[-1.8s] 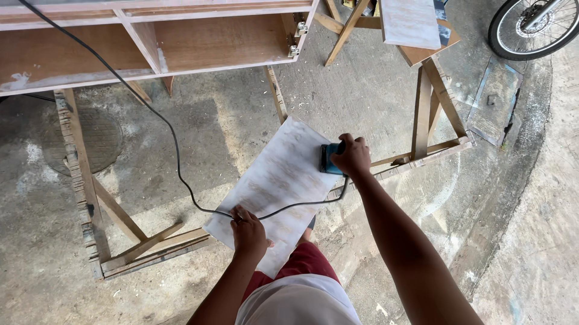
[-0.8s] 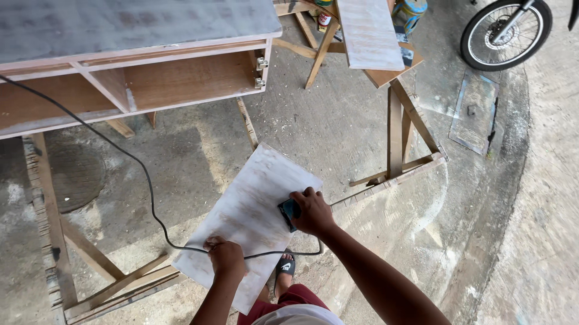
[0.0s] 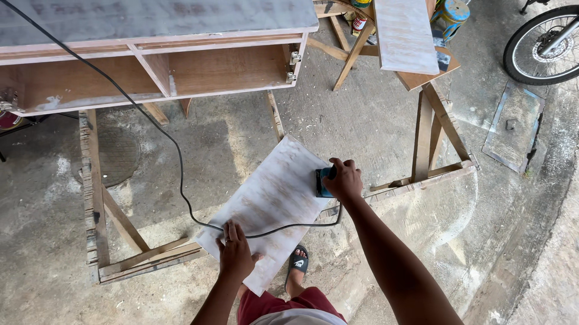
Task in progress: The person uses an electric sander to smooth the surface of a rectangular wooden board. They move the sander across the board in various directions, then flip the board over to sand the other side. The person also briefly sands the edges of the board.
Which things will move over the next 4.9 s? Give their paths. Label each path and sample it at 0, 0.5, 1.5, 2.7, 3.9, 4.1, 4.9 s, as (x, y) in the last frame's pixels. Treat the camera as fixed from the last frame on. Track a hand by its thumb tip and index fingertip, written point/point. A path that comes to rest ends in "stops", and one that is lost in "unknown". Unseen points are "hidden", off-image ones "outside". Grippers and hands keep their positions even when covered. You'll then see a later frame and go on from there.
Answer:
teal corded electric sander: (328, 181) (262, 243) (280, 225) (308, 210) (307, 168) (298, 151) (208, 227)
left hand: (263, 254)/(236, 222) (238, 255)/(233, 227) (239, 253)/(225, 220) (240, 254)/(227, 221) (230, 264)/(224, 220) (230, 264)/(225, 222) (180, 277)/(174, 279)
right hand: (326, 178)/(330, 161) (266, 248)/(264, 225) (281, 229)/(287, 208) (309, 213)/(316, 195) (308, 165)/(314, 151) (298, 146)/(304, 132) (209, 233)/(206, 212)

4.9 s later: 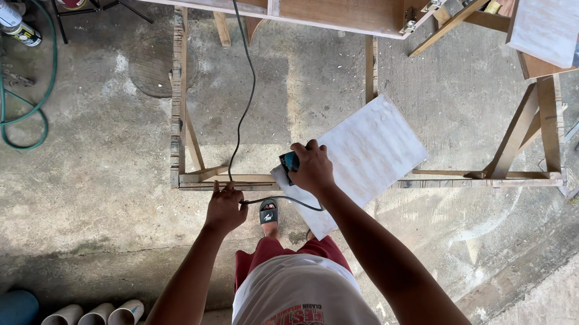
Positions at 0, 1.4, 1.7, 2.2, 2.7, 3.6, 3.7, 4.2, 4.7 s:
white-painted rectangular wooden board: (353, 164) (363, 161) (363, 162) (355, 161) (351, 158) (393, 151) (393, 154) (397, 158) (382, 156)
teal corded electric sander: (293, 165) (330, 226) (369, 200) (382, 168) (367, 205) (488, 228) (474, 229) (431, 195) (404, 194)
left hand: (247, 203)/(242, 203) (303, 169)/(299, 144) (303, 168)/(299, 144) (297, 177)/(288, 162) (307, 155)/(301, 153) (365, 169)/(382, 157) (369, 177)/(384, 165) (370, 182)/(382, 168) (351, 183)/(360, 173)
right hand: (294, 171)/(294, 150) (325, 241)/(334, 220) (371, 206)/(385, 191) (385, 172)/(398, 156) (368, 212)/(397, 188) (503, 242)/(557, 221) (488, 236)/(542, 214) (443, 200)/(482, 179) (414, 201)/(455, 166)

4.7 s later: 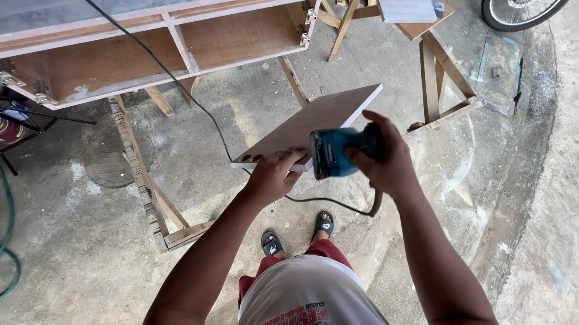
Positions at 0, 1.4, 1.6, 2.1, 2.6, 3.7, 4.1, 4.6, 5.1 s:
white-painted rectangular wooden board: (306, 128) (305, 114) (302, 117) (307, 110) (302, 114) (305, 120) (303, 125) (308, 119) (299, 120)
teal corded electric sander: (342, 152) (336, 101) (364, 67) (318, 114) (370, 43) (370, 51) (324, 99) (346, 99) (366, 67)
left hand: (303, 165)/(305, 154) (273, 170)/(272, 159) (273, 170)/(269, 159) (271, 169)/(266, 154) (267, 170)/(262, 154) (271, 179)/(272, 163) (276, 180)/(288, 164) (272, 178)/(274, 162) (274, 169)/(279, 155)
right hand: (351, 153)/(364, 113) (345, 104)/(347, 67) (370, 60)/(377, 32) (325, 117)/(315, 77) (373, 32)/(376, 5) (373, 39)/(375, 10) (330, 108)/(325, 65) (354, 105)/(351, 68) (372, 61)/(376, 29)

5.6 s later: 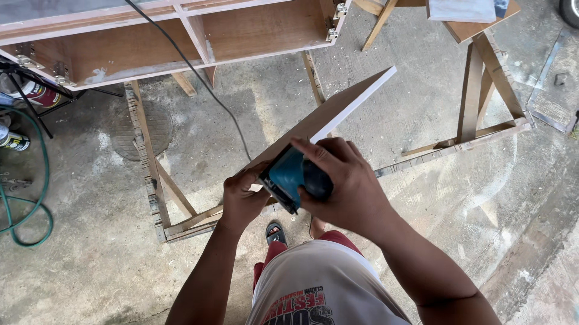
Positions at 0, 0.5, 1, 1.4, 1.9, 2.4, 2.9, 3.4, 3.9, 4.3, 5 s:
white-painted rectangular wooden board: (312, 131) (274, 117) (270, 133) (255, 130) (260, 152) (249, 157) (219, 142) (213, 155) (175, 174) (177, 216) (159, 234)
teal corded electric sander: (295, 178) (388, 155) (349, 164) (301, 222) (345, 152) (368, 102) (311, 153) (298, 131) (275, 227) (301, 250) (343, 210)
left hand: (276, 175)/(274, 165) (231, 149)/(224, 145) (213, 189)/(216, 181) (203, 189)/(206, 181) (191, 211)/(196, 200) (179, 228)/(176, 209) (157, 232)/(158, 216) (159, 238)/(157, 220) (141, 256)/(136, 243) (150, 300)/(142, 288) (189, 282)/(187, 275)
right hand: (305, 186)/(293, 132) (395, 155)/(413, 127) (359, 166)/(376, 138) (308, 230)/(325, 188) (355, 154)/(380, 123) (381, 102)/(400, 74) (325, 155)/(343, 125) (311, 130)/(321, 104) (282, 226)/(285, 200) (309, 245)/(306, 219) (347, 208)/(346, 185)

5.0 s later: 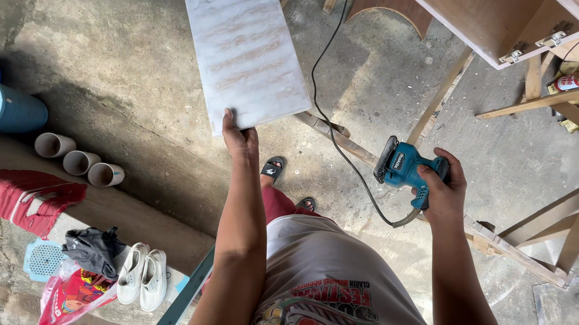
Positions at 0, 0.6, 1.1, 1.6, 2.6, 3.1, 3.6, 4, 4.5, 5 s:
white-painted rectangular wooden board: (246, 52) (252, 56) (250, 53) (261, 53) (268, 41) stops
teal corded electric sander: (407, 167) (407, 158) (404, 124) (398, 81) (349, 106) (349, 101) (348, 110) (349, 108) (353, 92) (353, 81)
left hand: (228, 110)/(229, 105) (253, 113)/(236, 129) (232, 89)/(231, 100) (279, 91)/(281, 103) (292, 76)/(260, 35) stops
right hand: (416, 166)/(433, 152) (416, 154)/(430, 142) (413, 118)/(420, 103) (412, 69)/(416, 70) (359, 91)/(356, 95) (358, 87)/(356, 93) (357, 96)/(354, 102) (359, 95)/(356, 102) (361, 79)/(360, 87) (361, 70)/(360, 76)

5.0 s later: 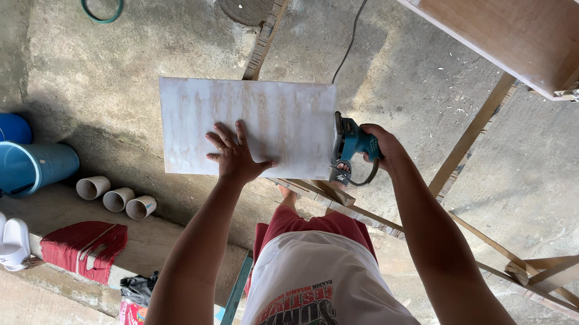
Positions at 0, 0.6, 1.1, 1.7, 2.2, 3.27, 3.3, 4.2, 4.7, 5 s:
white-painted rectangular wooden board: (248, 128) (249, 129) (250, 130) (250, 127) (251, 127) (258, 125) (259, 125) (263, 127) (263, 125) (256, 128)
teal corded electric sander: (354, 141) (351, 150) (353, 147) (353, 114) (349, 114) (348, 98) (347, 100) (344, 94) (343, 151) (345, 169)
left hand: (278, 165)/(236, 121) (279, 164)/(237, 121) (280, 165)/(237, 122) (279, 165)/(237, 121) (281, 163)/(238, 120) (282, 164)/(240, 119) (282, 164)/(240, 119) (286, 163)/(242, 121) stops
right hand: (362, 129)/(362, 131) (360, 134)/(361, 134) (361, 132)/(362, 132) (362, 102)/(364, 102) (361, 100)/(363, 101) (360, 84)/(360, 83) (359, 88)/(359, 87) (357, 81)/(358, 78) (356, 138)/(355, 134) (354, 158)/(355, 153)

